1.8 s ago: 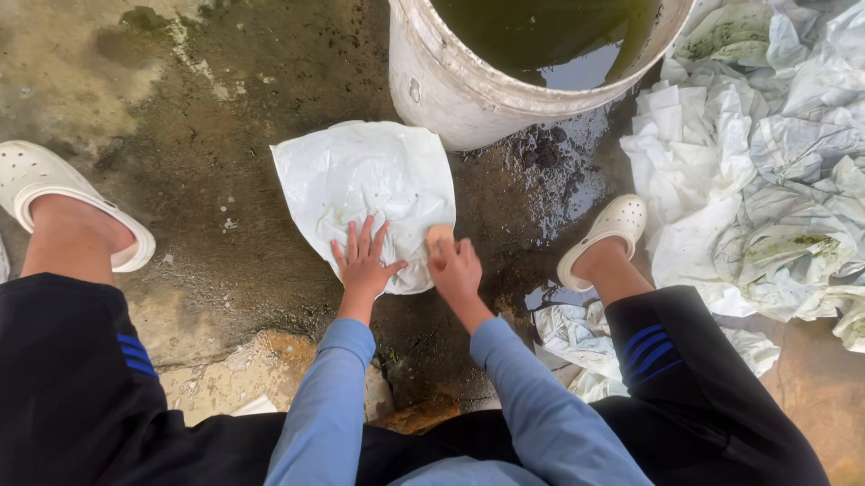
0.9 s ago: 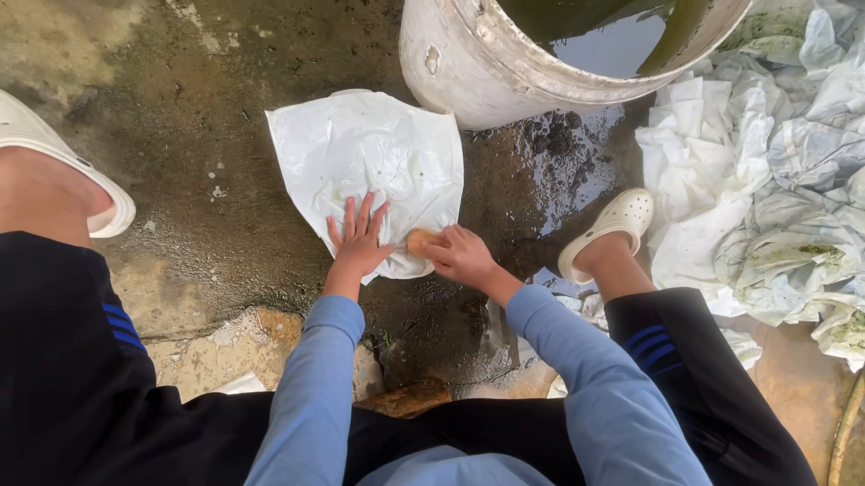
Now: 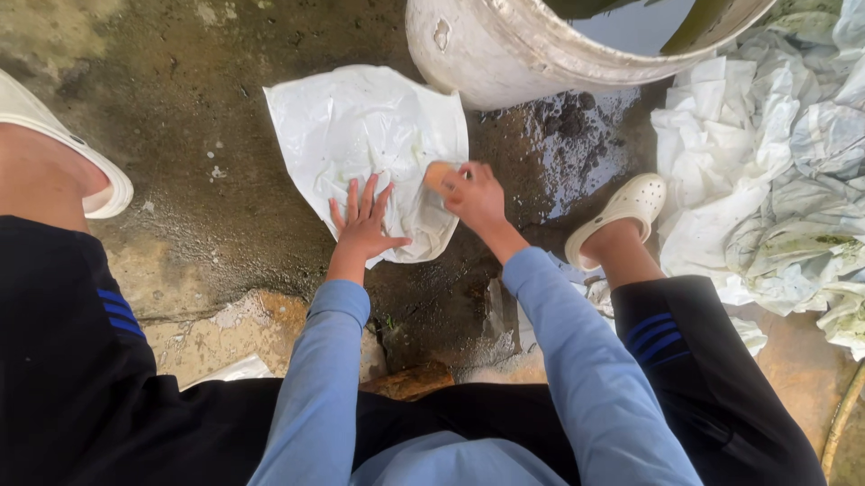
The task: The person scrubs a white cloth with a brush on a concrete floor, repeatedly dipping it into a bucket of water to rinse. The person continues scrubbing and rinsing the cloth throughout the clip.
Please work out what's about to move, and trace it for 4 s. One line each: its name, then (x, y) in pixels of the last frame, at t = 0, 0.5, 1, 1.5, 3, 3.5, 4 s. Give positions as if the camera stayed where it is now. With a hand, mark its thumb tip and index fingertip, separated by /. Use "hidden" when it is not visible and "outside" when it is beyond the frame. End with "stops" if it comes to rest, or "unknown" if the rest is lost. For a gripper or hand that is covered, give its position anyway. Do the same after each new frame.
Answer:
white cloth bag: (369, 151) (367, 147) (370, 150) (372, 151) (422, 209) (414, 207) (421, 206)
wooden scrub brush: (442, 178) (396, 215) (446, 215) (461, 217) (629, 194) (536, 200) (505, 225)
left hand: (411, 239)/(390, 183) (411, 245)/(385, 185) (405, 238)/(385, 184) (398, 229)/(386, 184) (372, 221)/(387, 207) (359, 225)/(338, 206) (354, 251)/(306, 256)
right hand: (445, 203)/(443, 189) (414, 228)/(405, 212) (456, 226)/(448, 215) (465, 234)/(456, 224) (629, 194)/(652, 196) (534, 192)/(556, 194) (541, 178)/(561, 179)

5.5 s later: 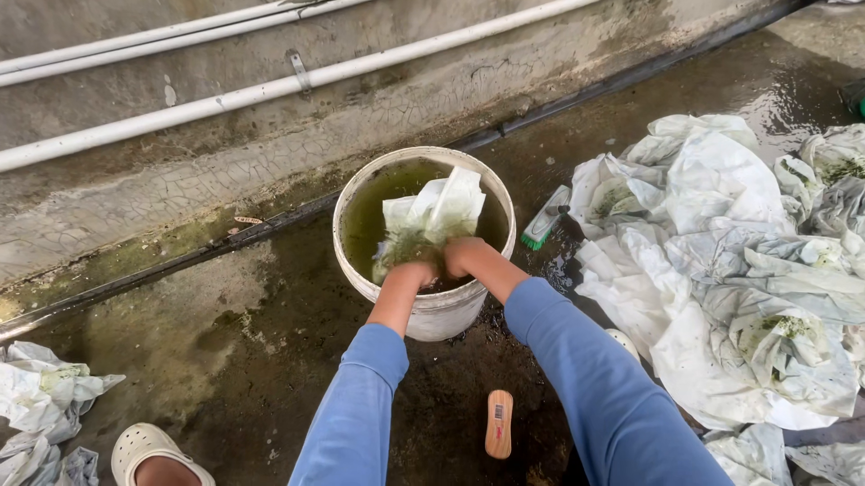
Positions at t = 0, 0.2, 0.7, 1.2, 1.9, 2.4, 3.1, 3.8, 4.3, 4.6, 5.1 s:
white cloth bag: (430, 216) (425, 227) (429, 220) (424, 233) (426, 239) (434, 246) (439, 218) (436, 228) (428, 259) (431, 255) (425, 243)
left hand: (432, 275)/(426, 272) (426, 286)/(418, 284) (404, 269)/(398, 253) (411, 259)/(401, 249) (420, 262)/(408, 253) (436, 273)/(401, 262) (420, 267)/(408, 256) (395, 238)/(393, 242) (391, 236)/(389, 245) stops
right hand: (454, 271)/(450, 264) (443, 274)/(451, 267) (437, 262)/(437, 254) (435, 248)/(435, 239) (451, 244)/(446, 241) (464, 254)/(454, 232) (432, 257)/(412, 239) (444, 217)/(443, 199) (449, 260)/(449, 250) (442, 264)/(450, 255) (441, 229)/(436, 225)

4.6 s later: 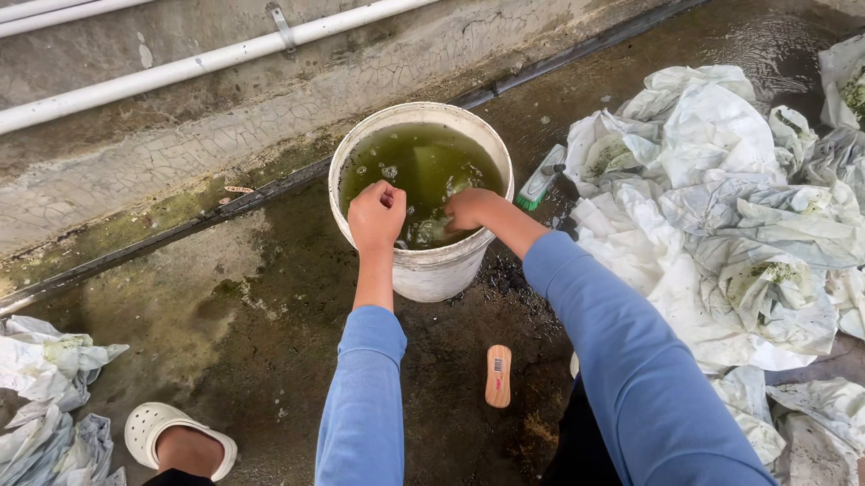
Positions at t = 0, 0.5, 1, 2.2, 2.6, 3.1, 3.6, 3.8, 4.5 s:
white cloth bag: (435, 219) (431, 205) (447, 191) (455, 179) (466, 141) (499, 108) (491, 118) (427, 189) (378, 381)
left hand: (396, 195)/(394, 206) (396, 194)/(393, 206) (400, 191)/(395, 207) (383, 182)/(386, 197) (396, 179)/(392, 190) (434, 210)/(397, 166) (405, 198)/(402, 189) (370, 236)/(340, 202) (280, 407)/(308, 366)
right hand: (447, 227)/(453, 219) (447, 190)/(442, 187) (465, 141)/(467, 140) (482, 110)/(477, 107) (527, 36)/(533, 41) (634, 2)/(633, 19) (633, 22)/(617, 25) (534, 159)/(528, 162) (444, 336)/(458, 339)

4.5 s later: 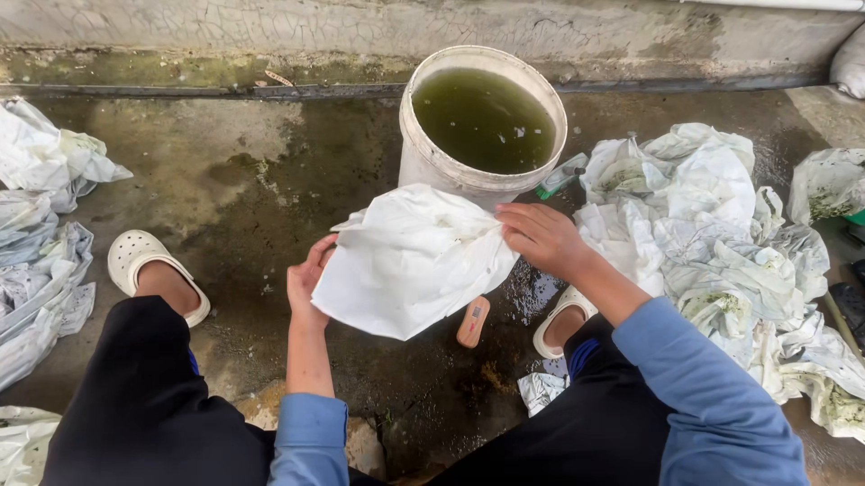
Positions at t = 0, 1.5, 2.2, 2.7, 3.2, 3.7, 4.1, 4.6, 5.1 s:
white cloth bag: (412, 259) (407, 237) (405, 237) (380, 270) (362, 293) (374, 289) stops
wooden scrub brush: (473, 321) (473, 321) (473, 321) (473, 321) (473, 321) (473, 321) (473, 321) (474, 311) (406, 314)
left hand: (306, 261)/(336, 240) (325, 271)/(298, 236) (424, 249)/(407, 227) (405, 257)/(409, 249) (416, 270)/(420, 256) (397, 325)/(401, 297) (397, 336)/(399, 292) stops
right hand: (500, 225)/(508, 233) (498, 204)/(495, 174) (454, 202)/(446, 184) (423, 274)/(438, 234) (430, 301)/(428, 274) (427, 303)/(425, 296) (417, 318)/(430, 290) (463, 316)/(490, 301) (410, 319)/(405, 303)

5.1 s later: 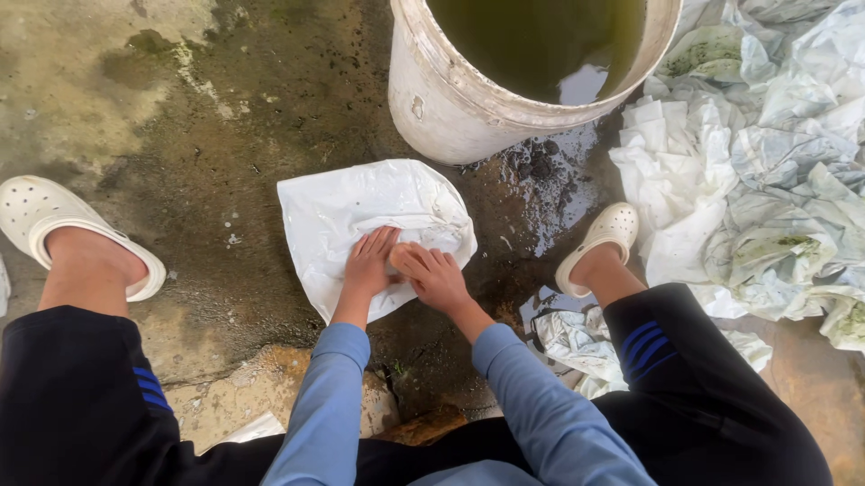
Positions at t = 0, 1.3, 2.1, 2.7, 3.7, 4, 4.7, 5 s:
white cloth bag: (372, 223) (367, 226) (374, 231) (366, 241) (376, 237) (379, 237) (346, 268) (407, 285)
wooden scrub brush: (409, 261) (457, 240) outside (403, 199) (504, 229) (527, 238) (532, 286) (532, 286)
left hand: (403, 281)/(397, 229) (403, 279)/(397, 228) (345, 265)/(283, 279) (309, 284)/(291, 273) (316, 276)/(296, 278) (335, 245)/(321, 259) (403, 244)/(394, 221) (378, 302)/(369, 260)
right hand: (414, 264)/(408, 246) (451, 236)/(462, 220) (513, 13)/outside (404, 209)/(400, 183) (485, 232)/(503, 229) (508, 233)/(534, 226) (450, 241)/(437, 197) (474, 217)/(461, 190)

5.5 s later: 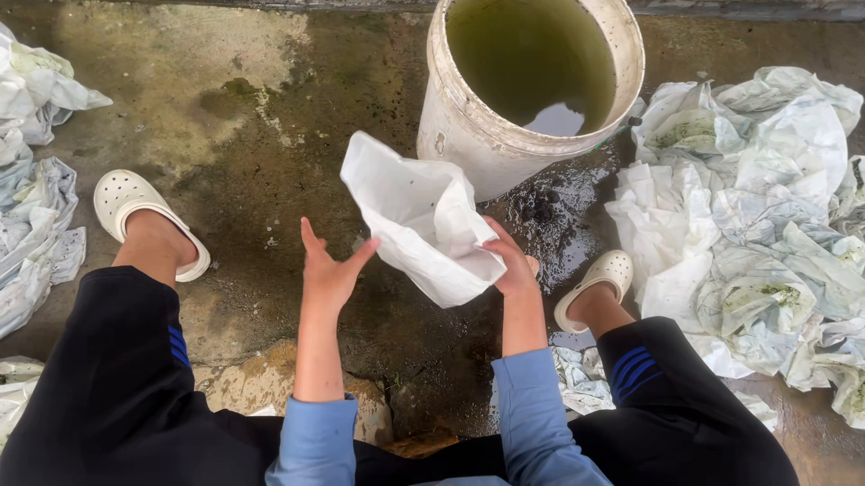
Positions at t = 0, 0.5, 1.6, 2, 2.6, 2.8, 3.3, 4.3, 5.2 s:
white cloth bag: (422, 223) (437, 223) (405, 240) (404, 245) (401, 251) (415, 260) (420, 268) (418, 272) (466, 246)
left hand: (372, 238)/(304, 222) (396, 248)/(365, 219) (372, 242)/(383, 228) (361, 238)/(371, 232) (371, 234)/(376, 236) (395, 248)/(397, 245) (402, 261)/(379, 222) (387, 273)/(394, 262) (432, 270)/(427, 241)
right hand: (480, 248)/(472, 221) (480, 259)/(502, 207) (432, 266)/(435, 253) (425, 250)/(444, 205) (430, 246)/(422, 222) (456, 226)/(445, 220) (463, 234)/(456, 232) (471, 216)/(464, 217) (504, 148)/(498, 136)

